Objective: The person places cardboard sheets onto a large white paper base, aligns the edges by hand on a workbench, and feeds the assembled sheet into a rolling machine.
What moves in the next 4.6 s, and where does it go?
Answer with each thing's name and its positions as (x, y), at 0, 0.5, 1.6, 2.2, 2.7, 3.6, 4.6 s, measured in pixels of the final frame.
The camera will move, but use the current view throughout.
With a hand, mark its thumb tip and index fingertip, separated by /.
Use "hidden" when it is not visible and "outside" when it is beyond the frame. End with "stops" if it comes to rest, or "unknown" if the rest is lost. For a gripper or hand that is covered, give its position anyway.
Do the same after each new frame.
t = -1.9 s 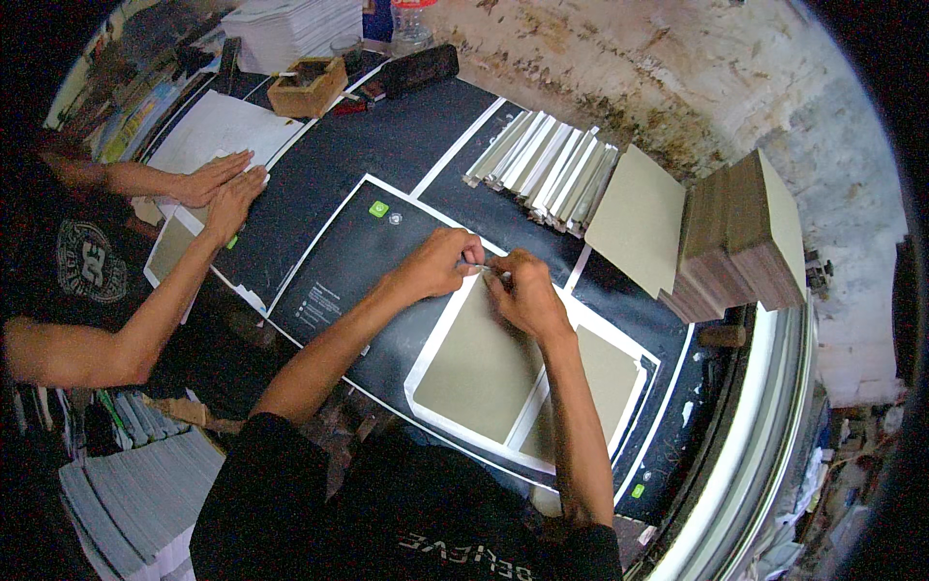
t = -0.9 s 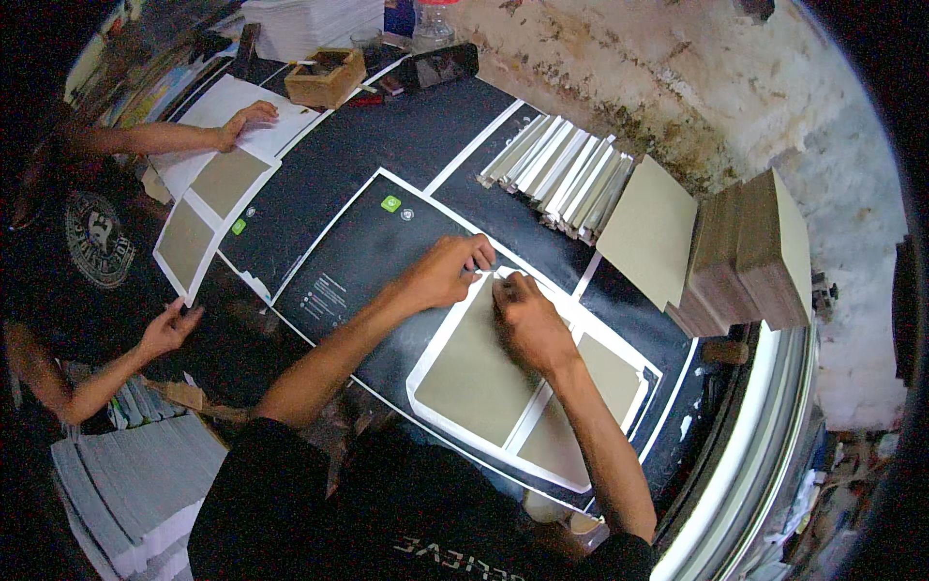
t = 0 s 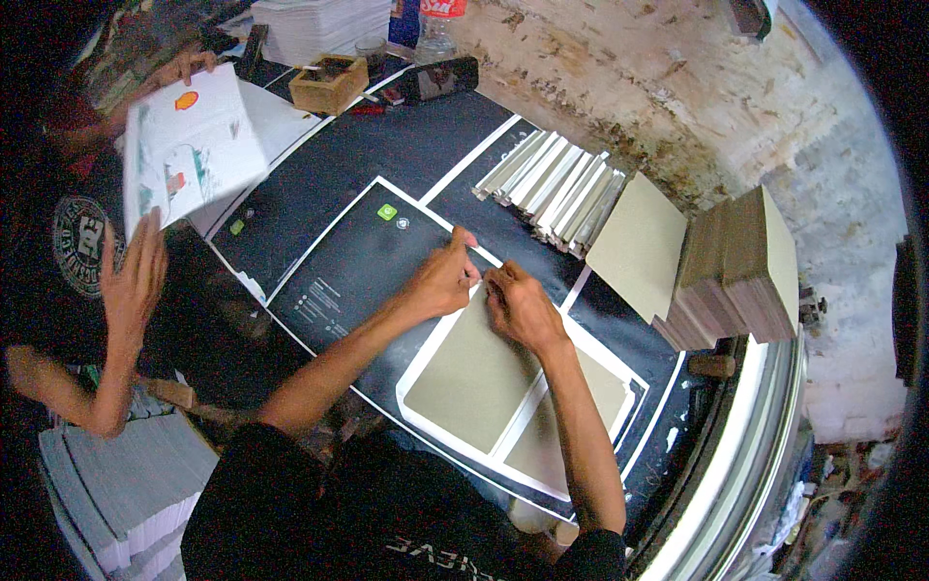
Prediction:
white paper cover with two cardboard panels: (520, 386) (517, 389) (519, 385) (519, 385) (525, 390) (349, 255) (347, 253)
left hand: (463, 278)/(469, 244) (473, 285)/(473, 236) (475, 344)/(487, 258) (481, 345)/(530, 267) (572, 413)/(585, 363) (359, 247)/(380, 205) (640, 381)/(629, 384)
right hand: (497, 296)/(490, 280) (487, 325)/(488, 310) (485, 321)/(519, 272) (528, 321)/(537, 307) (666, 426)/(672, 425) (655, 434)/(661, 428) (663, 428)/(673, 424)

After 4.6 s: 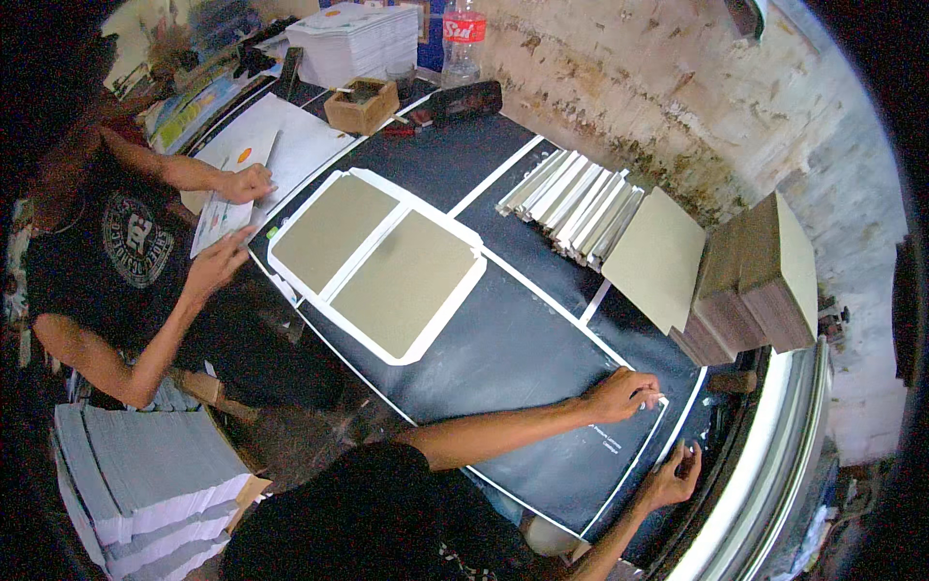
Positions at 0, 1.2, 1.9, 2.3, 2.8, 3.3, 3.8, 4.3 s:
left hand: (659, 395)/(648, 398) (656, 429)/(652, 423) (663, 362)/(653, 365) (654, 346)/(657, 347) (647, 350)/(640, 353) (640, 354)/(642, 355) (641, 349)/(630, 345) (646, 348)/(636, 359)
right hand: (683, 446)/(694, 443) (691, 448)/(691, 449) (672, 365)/(682, 349) (648, 368)/(674, 349) (596, 371)/(649, 349) (649, 394)/(677, 362) (639, 375)/(671, 358) (644, 374)/(664, 367)

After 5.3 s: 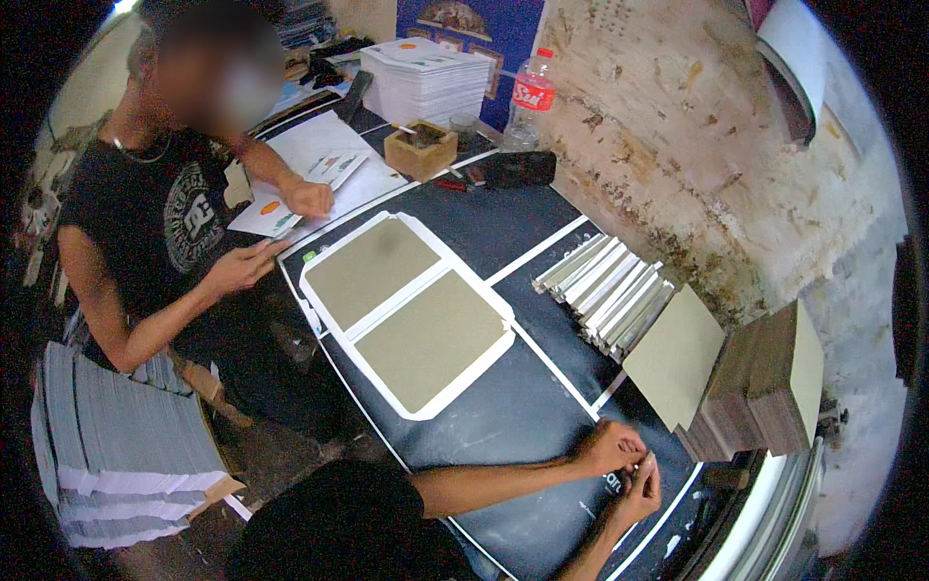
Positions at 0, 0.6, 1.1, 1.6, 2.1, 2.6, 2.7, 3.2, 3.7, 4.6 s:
left hand: (642, 455)/(642, 451) (650, 460)/(650, 459) (652, 470)/(635, 471) (653, 466)/(656, 464) (651, 459)/(656, 460) (644, 457)/(644, 456) (646, 452)/(648, 453) (642, 437)/(637, 449) (638, 435)/(640, 423) (628, 432)/(632, 412)
right hand: (653, 459)/(649, 452) (650, 468)/(648, 465) (657, 473)/(640, 472) (654, 469)/(646, 466) (643, 465)/(637, 477) (649, 469)/(643, 465) (647, 462)/(643, 460) (654, 466)/(645, 458) (667, 469)/(651, 446) (663, 477)/(661, 443)

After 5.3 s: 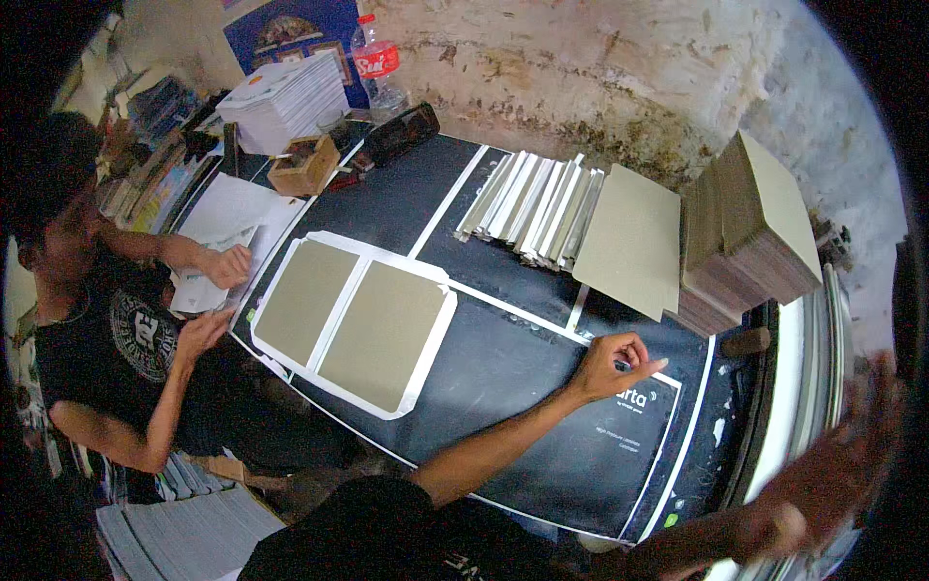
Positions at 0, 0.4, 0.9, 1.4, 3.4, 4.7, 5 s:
left hand: (658, 365)/(642, 367) (671, 353)/(655, 348) (630, 357)/(615, 350) (658, 387)/(646, 374) (627, 352)/(608, 362) (633, 353)/(609, 362) (639, 364)/(618, 370)
right hand: (786, 504)/(878, 393) (774, 418)/(836, 319) (781, 374)/(824, 313) (770, 539)/(815, 510) (703, 576)/(706, 546) outside/(593, 578) outside/(569, 559)

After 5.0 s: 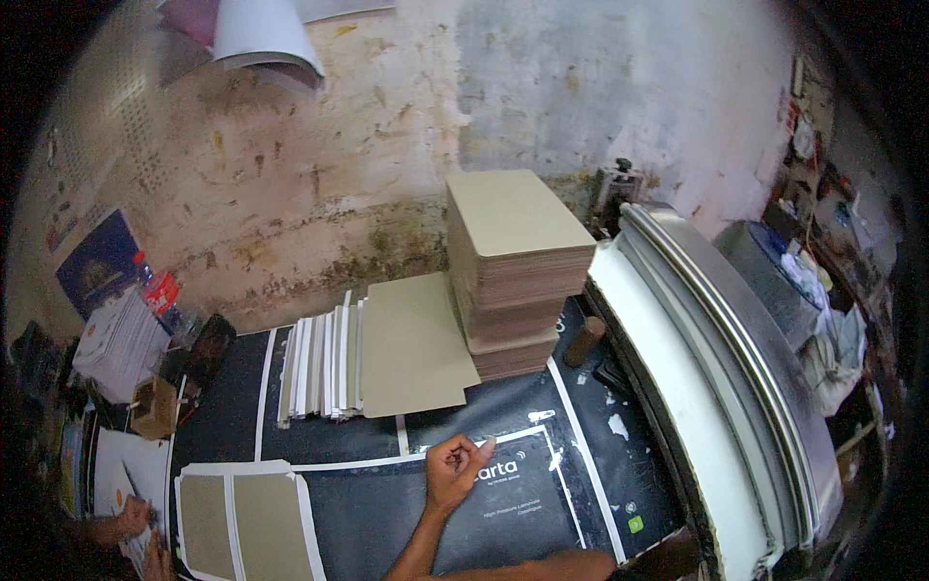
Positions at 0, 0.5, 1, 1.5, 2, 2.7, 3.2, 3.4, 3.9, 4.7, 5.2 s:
left hand: (491, 445)/(476, 461) (406, 410)/(429, 405) (451, 394)/(451, 417) (478, 405)/(454, 429) stops

